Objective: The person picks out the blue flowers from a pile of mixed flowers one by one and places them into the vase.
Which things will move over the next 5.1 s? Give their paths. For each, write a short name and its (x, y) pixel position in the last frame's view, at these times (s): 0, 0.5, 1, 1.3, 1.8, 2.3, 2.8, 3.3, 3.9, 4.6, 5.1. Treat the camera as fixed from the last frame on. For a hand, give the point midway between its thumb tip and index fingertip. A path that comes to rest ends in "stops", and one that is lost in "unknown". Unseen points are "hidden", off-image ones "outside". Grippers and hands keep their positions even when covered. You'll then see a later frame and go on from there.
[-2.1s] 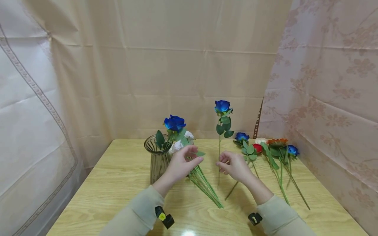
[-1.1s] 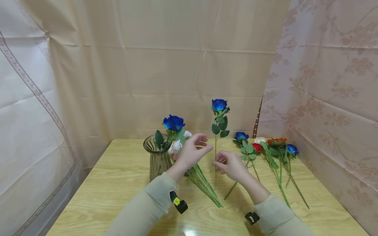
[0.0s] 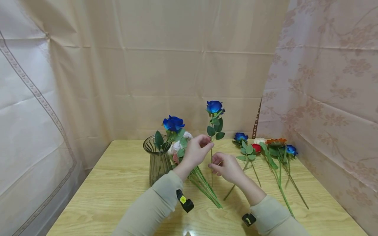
blue rose: (213, 129) (213, 129) (212, 126) (209, 123) (197, 118) (182, 111) (167, 104) (155, 97) (142, 90) (133, 81) (134, 82)
left hand: (213, 142) (213, 142) (211, 140) (209, 139) (197, 135) (183, 129) (170, 123) (158, 115) (147, 105) (140, 96) (142, 99)
right hand: (210, 165) (210, 165) (211, 159) (212, 156) (211, 151) (211, 148) (208, 145) (205, 143) (201, 140) (195, 135) (192, 134)

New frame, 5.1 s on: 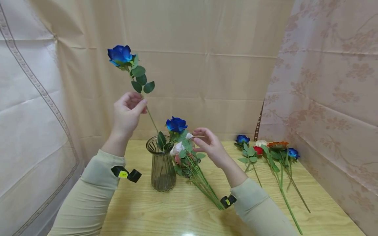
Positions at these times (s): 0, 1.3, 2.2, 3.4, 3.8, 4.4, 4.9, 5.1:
blue rose: (138, 83) (157, 120) (161, 132) stops
left hand: (147, 100) (159, 133) (158, 142) (153, 136) (154, 140) (155, 146) (159, 153) (161, 154)
right hand: (195, 135) (187, 147) (186, 150) (197, 144) (204, 144) (218, 142) (226, 144) (227, 144)

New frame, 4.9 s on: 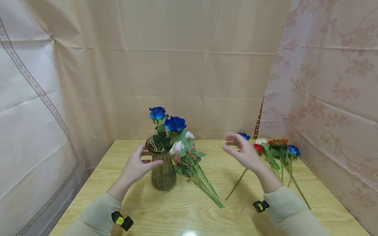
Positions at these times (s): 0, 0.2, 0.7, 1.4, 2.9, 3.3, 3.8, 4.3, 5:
right hand: (225, 142) (226, 143) (229, 144) (234, 143) (245, 154) (242, 164) (242, 169) (240, 174) (242, 178)

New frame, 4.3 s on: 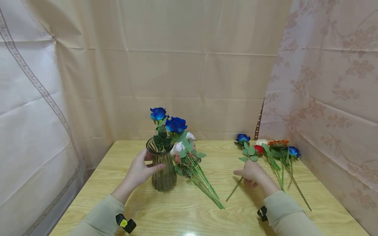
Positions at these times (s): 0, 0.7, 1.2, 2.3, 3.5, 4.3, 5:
red rose: (249, 165) (249, 165) (248, 163) (243, 148) (216, 157) (213, 164) (213, 164)
right hand: (240, 174) (243, 179) (244, 175) (243, 158) (222, 168) (219, 174) (221, 167)

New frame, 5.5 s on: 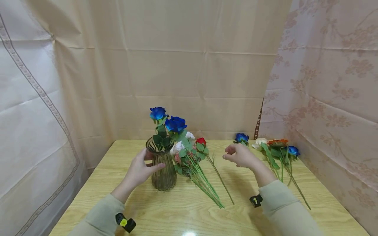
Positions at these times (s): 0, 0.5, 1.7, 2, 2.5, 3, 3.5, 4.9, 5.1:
blue rose: (248, 154) (248, 154) (248, 154) (248, 154) (248, 154) (250, 155) (246, 155) (242, 151) (241, 149)
right hand: (225, 154) (230, 151) (254, 162) (256, 170) (257, 178) (261, 179) (260, 179) (253, 174) (251, 172)

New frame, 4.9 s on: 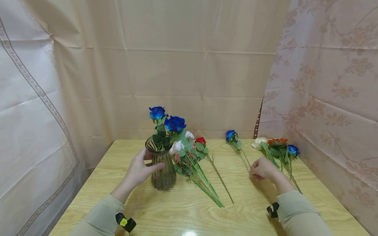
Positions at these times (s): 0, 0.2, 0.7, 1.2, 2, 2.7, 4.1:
blue rose: (242, 151) (240, 149) (240, 134) (239, 124) (235, 119) (231, 120) (229, 122)
left hand: (162, 157) (162, 157) (162, 156) (162, 157) (162, 156) (162, 158) (171, 170)
right hand: (252, 173) (250, 171) (245, 164) (241, 157) (232, 157) (229, 158) (227, 160)

